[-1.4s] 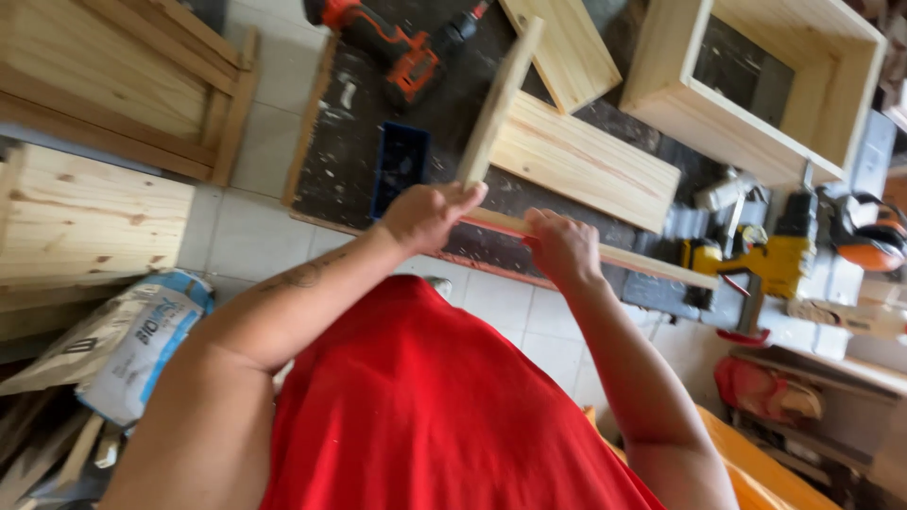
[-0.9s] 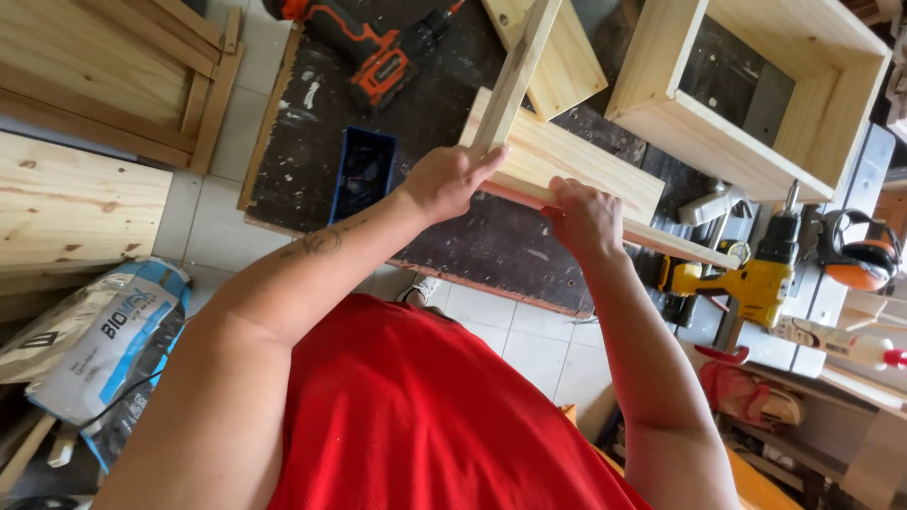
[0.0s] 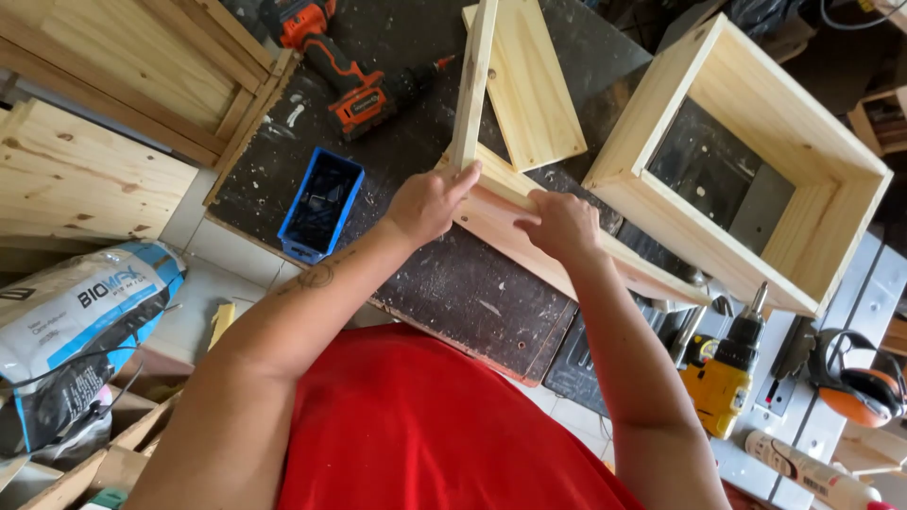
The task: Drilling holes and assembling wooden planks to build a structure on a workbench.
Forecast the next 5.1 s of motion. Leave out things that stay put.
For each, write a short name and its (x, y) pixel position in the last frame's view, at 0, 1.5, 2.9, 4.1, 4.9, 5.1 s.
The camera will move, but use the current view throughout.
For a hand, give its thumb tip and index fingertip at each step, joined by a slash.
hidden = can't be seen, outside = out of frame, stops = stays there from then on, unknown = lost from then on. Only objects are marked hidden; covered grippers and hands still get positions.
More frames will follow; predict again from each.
short pine plank with a dark knot: (475, 81) (452, 121) (467, 121) (475, 121) (466, 130) (466, 127)
long pine plank: (584, 244) (561, 272) (544, 278) (554, 279) (545, 279) (542, 282)
left hand: (460, 195)/(477, 172) (448, 238)/(450, 224) (436, 236)/(447, 215) (432, 236)/(444, 205) (436, 231)/(433, 216) (433, 230)/(435, 214)
right hand: (516, 221)/(530, 208) (470, 258)/(480, 225) (471, 247)/(484, 238) (446, 238)/(462, 227) (431, 234)/(453, 229) (426, 231)/(451, 214)

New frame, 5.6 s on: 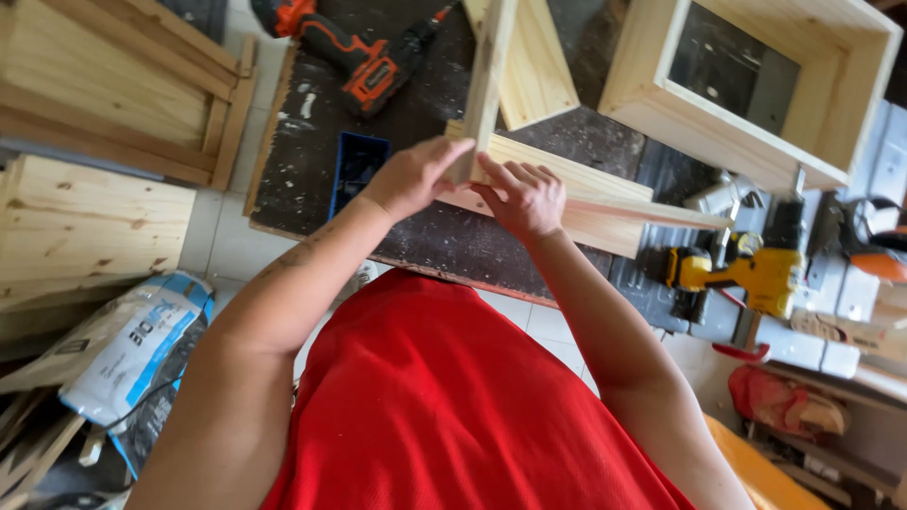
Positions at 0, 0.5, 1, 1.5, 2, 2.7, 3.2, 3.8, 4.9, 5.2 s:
long pine plank: (590, 210) (583, 206) (577, 200) (568, 202) (570, 202) stops
black screw: hidden hidden hidden (414, 182) (449, 165) (453, 170) stops
left hand: (452, 185)/(464, 141) (366, 197)/(373, 192) (366, 193)/(372, 202) (415, 185)/(414, 186) (470, 172)/(471, 171) (476, 185)/(474, 168) (464, 173)/(453, 180) (456, 165)/(448, 177) (364, 185)/(365, 180) (372, 203)/(371, 209)

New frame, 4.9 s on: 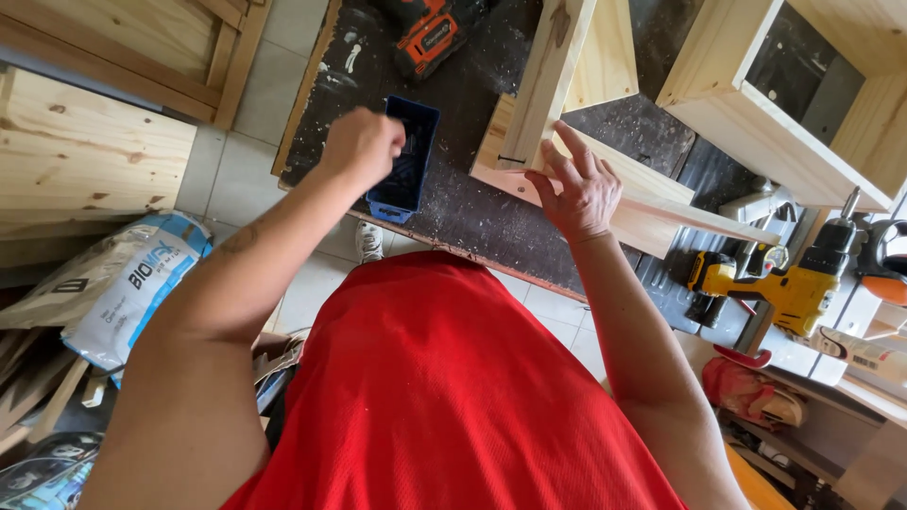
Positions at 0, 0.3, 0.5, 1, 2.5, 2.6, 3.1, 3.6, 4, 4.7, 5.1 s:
left hand: (399, 152)/(400, 147) (408, 174)/(407, 180) (405, 172)/(403, 180) (408, 161)/(401, 166) (497, 159)/(499, 163) (498, 160)/(499, 163) (497, 163)/(501, 163) (498, 163)/(500, 166) (498, 160)/(499, 166) (505, 160)/(500, 154) (500, 159)/(493, 158)

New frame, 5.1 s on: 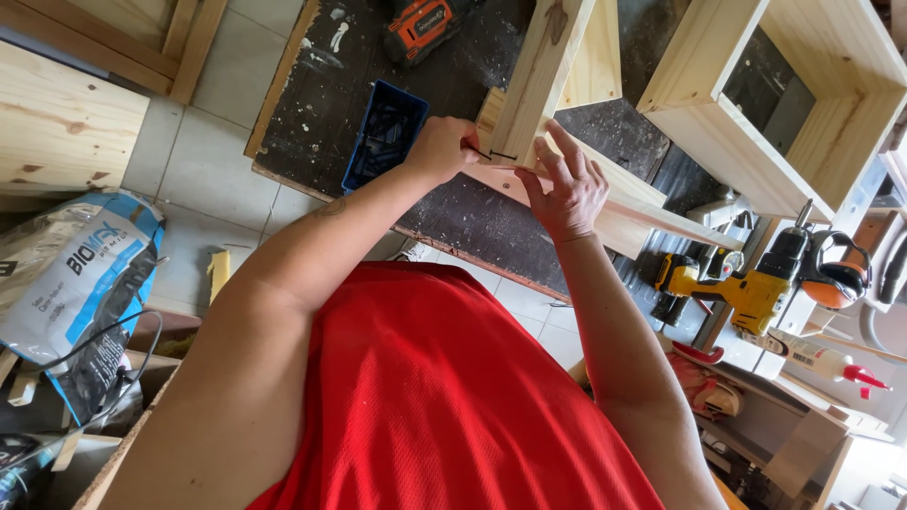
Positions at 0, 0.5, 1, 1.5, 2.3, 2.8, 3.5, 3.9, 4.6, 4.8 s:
short pine plank with a dark knot: (547, 62) (546, 59) (546, 64) (559, 59) (560, 58) (561, 57) (566, 60) (573, 63) (562, 53) (569, 41)
long pine plank: (618, 207) (619, 205) (620, 205) (637, 216) (639, 210) (640, 210) (642, 214) stops
left hand: (486, 154)/(479, 152) (487, 156)/(479, 146) (487, 155)/(472, 161) (519, 167)/(564, 122) (520, 162)/(543, 134) (521, 166)/(545, 135) (520, 170)/(546, 139) (535, 150)/(534, 125) (542, 109)/(522, 111) (541, 112)/(521, 120)
right hand: (513, 165)/(536, 141) (512, 164)/(536, 140) (513, 164)/(536, 140) (519, 161)/(541, 137) (520, 168)/(546, 164) (516, 168)/(541, 162) (514, 172)/(547, 147) (522, 160)/(555, 120) (507, 161)/(546, 132) (507, 163)/(541, 137)

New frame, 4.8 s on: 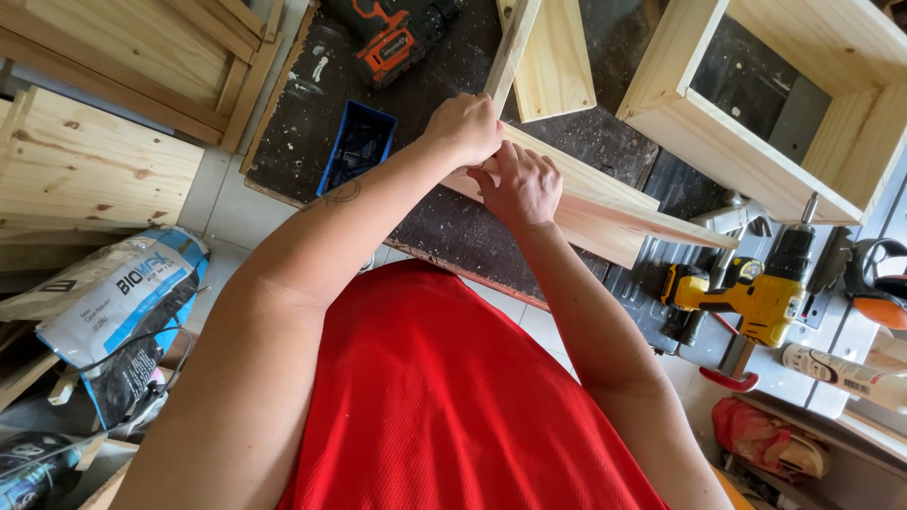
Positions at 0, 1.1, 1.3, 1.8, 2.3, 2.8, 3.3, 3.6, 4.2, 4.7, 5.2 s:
short pine plank with a dark knot: (512, 51) (507, 48) (505, 66) (534, 58) (537, 71) (534, 83) (524, 61) (508, 63) (510, 66) (513, 69) (506, 72)
long pine plank: (607, 210) (592, 211) (595, 203) (618, 211) (580, 222) (596, 241) (618, 227) (588, 207) (577, 188) stops
yellow cordless drill: (762, 302) (762, 302) (762, 302) (762, 302) (758, 310) outside (278, 171) (264, 158) (292, 137) (292, 127) (293, 117)
left hand: (499, 120)/(483, 129) (469, 109)/(465, 120) (411, 112)/(406, 101) (623, 318)/(639, 302) (721, 344)/(735, 288) (859, 367)/outside (327, 204)/(318, 206) (309, 185)/(304, 197) (329, 170)/(334, 179) (328, 158)/(337, 168) (329, 152)/(341, 158)
right hand: (462, 166)/(495, 140) (466, 170)/(490, 135) (466, 166)/(490, 134) (485, 171)/(494, 141) (506, 181)/(511, 161) (473, 189)/(485, 153) (475, 188)/(494, 154) (479, 185)/(499, 151) stops

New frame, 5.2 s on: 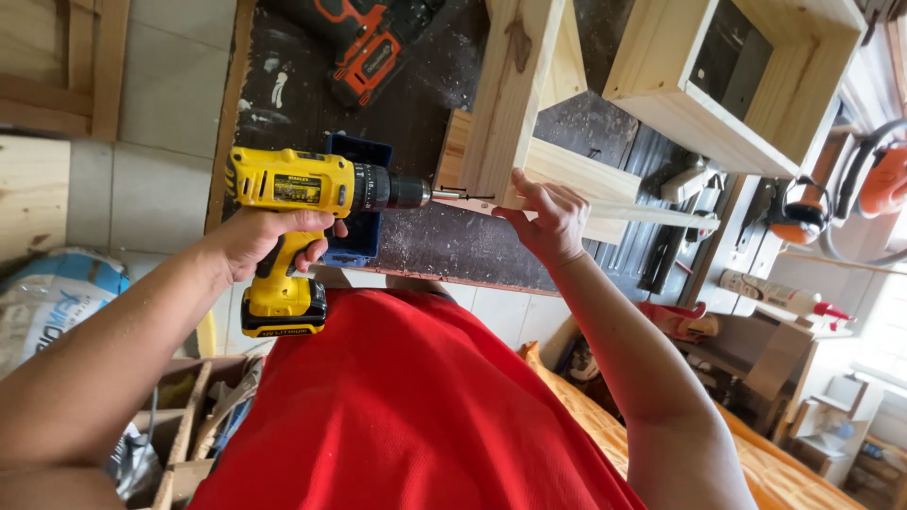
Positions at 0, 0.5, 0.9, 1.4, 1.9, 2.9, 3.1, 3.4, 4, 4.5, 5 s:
long pine plank: (607, 211) (617, 215) (623, 219) (624, 219) (619, 223) stops
yellow cordless drill: (295, 195) (298, 192) (301, 193) (304, 191) (304, 193) (296, 185) (295, 184) (296, 185) (295, 184) (301, 173) (307, 165)
left hand: (339, 220)/(345, 215) (330, 213)/(341, 205) (330, 213)/(342, 204) (329, 214)/(340, 204) (330, 215)/(342, 205) (323, 207)/(336, 202) (319, 209)/(334, 204) (321, 210)/(337, 202) (323, 208)/(337, 206) (326, 196)/(342, 192) (334, 192)/(351, 186)

